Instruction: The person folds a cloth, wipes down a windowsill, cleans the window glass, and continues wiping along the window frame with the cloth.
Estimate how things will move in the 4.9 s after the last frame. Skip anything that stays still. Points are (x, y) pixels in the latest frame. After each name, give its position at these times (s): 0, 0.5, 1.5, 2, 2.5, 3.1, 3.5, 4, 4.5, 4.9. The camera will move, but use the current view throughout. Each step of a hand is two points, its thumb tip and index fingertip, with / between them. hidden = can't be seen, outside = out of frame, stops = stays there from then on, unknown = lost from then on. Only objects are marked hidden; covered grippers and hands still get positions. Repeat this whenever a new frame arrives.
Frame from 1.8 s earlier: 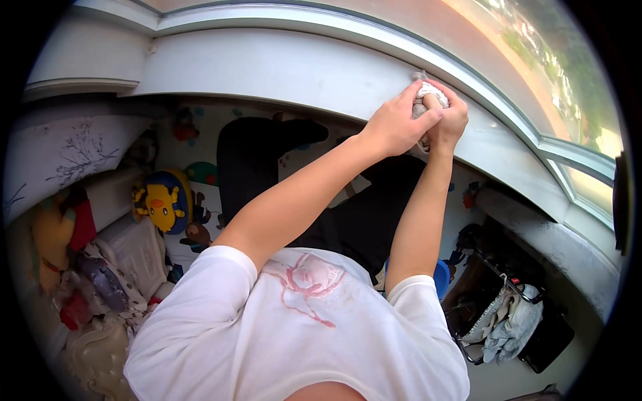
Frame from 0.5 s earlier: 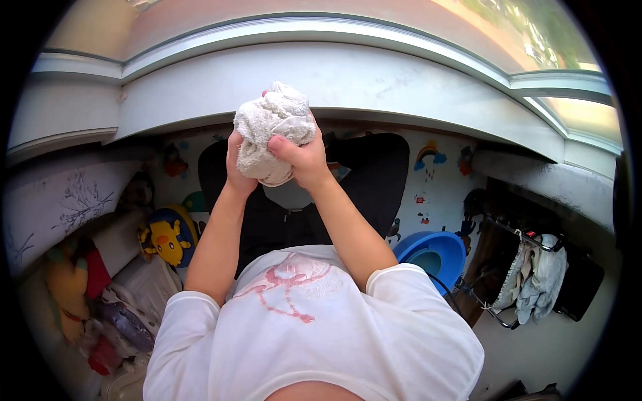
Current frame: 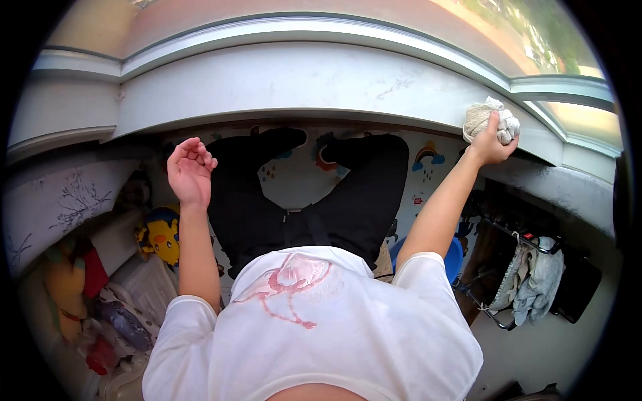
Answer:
white cloth: (488, 121) (382, 55) (389, 64) (170, 76) (277, 59) (289, 75) (223, 65) (252, 78) (256, 80) (239, 80)
left hand: (179, 147)/(196, 140) (185, 170)/(196, 161) (185, 167)/(197, 159) (184, 166)/(196, 158) (184, 168)/(194, 161) (180, 172)/(189, 171) (179, 154)/(178, 159) (182, 155)/(180, 154) (181, 152)/(180, 151) (180, 149)/(180, 150)
right hand: (493, 111)/(509, 122) (370, 54)/(395, 43) (384, 58)/(411, 50) (177, 80)/(174, 62) (271, 59)/(279, 38) (298, 76)/(294, 62) (229, 65)/(230, 58) (248, 78)/(253, 68) (250, 77)/(257, 67) (239, 79)/(246, 69)

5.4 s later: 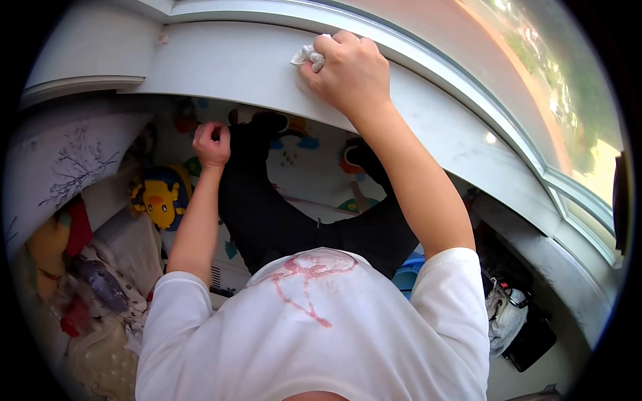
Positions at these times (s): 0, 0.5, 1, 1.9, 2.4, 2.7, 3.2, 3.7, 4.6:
white cloth: (311, 58) (302, 50) (305, 52) (363, 79) (408, 106) (263, 76) (401, 106) (303, 88) (250, 146)
left hand: (222, 127)/(221, 127) (220, 127)/(219, 128) (216, 130)/(216, 132) (215, 132)/(214, 134) (215, 129)/(215, 132) (217, 129)/(218, 132) (216, 131)/(216, 133) (222, 154)/(222, 140) (205, 144)/(227, 115)
right hand: (316, 66)/(330, 60) (308, 58)/(320, 52) (315, 60)/(328, 56) (353, 82)/(368, 76) (404, 91)/(415, 88) (277, 81)/(289, 70) (401, 99)/(415, 93) (312, 77)/(336, 61) (301, 172)/(294, 120)

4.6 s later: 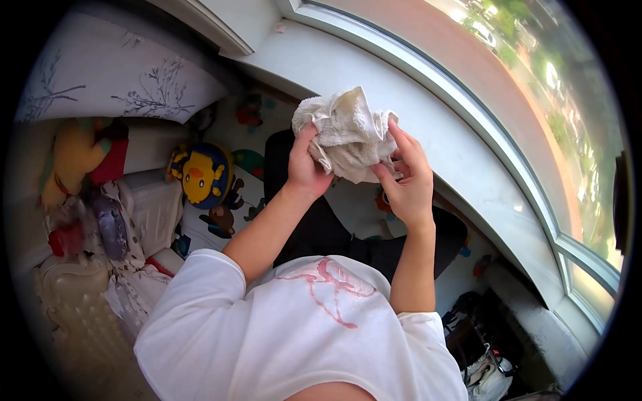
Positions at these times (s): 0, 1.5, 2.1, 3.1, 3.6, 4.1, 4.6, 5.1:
white cloth: (345, 133) (278, 55) (297, 69) (312, 83) (374, 107) (442, 151) (405, 118) (475, 180)
left hand: (308, 119)/(330, 106) (304, 67)/(290, 50) (311, 82)/(307, 53) (320, 88)/(313, 74) (415, 120)/(413, 101) (458, 178)/(474, 169) (436, 132)/(439, 107) (490, 222)/(508, 205)
right hand: (377, 167)/(388, 124) (499, 196)/(499, 187) (497, 196)/(495, 187) (498, 196)/(494, 188) (498, 197)/(494, 189) (507, 207)/(500, 201) (517, 218)/(510, 210) (537, 247)/(534, 242)

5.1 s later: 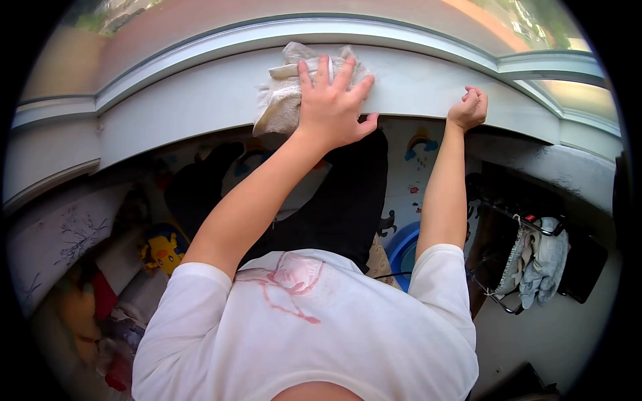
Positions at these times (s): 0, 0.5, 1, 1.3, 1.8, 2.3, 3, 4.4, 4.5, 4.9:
white cloth: (309, 88) (197, 112) (283, 94) (337, 89) (336, 91) (403, 96) (312, 83) (361, 82) (414, 89) (437, 90)
left hand: (369, 111)/(372, 76) (223, 112)/(215, 91) (335, 100)/(327, 70) (395, 112)/(395, 76) (151, 113)/(138, 104) (139, 105)/(122, 113) (135, 112)/(114, 126) (137, 106)/(112, 126) stops
right hand: (474, 91)/(467, 89) (476, 95)/(465, 92) (480, 101)/(468, 96) (480, 100)/(468, 96) (345, 87)/(364, 66) (397, 92)/(406, 77) (265, 88)/(273, 76) (356, 78)/(365, 64) (419, 74)/(429, 67) (438, 64)/(459, 67)

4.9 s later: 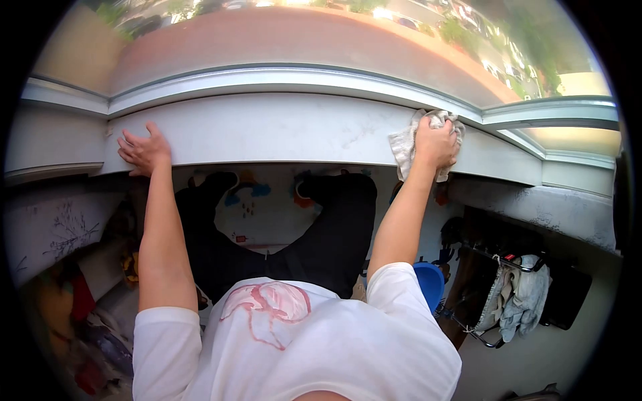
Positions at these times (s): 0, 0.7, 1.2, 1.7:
white cloth: (423, 142) (302, 133) (406, 141) (263, 132)
right hand: (427, 119)/(446, 121) (289, 131)/(298, 108) (416, 118)/(432, 118) (239, 136)/(245, 113)

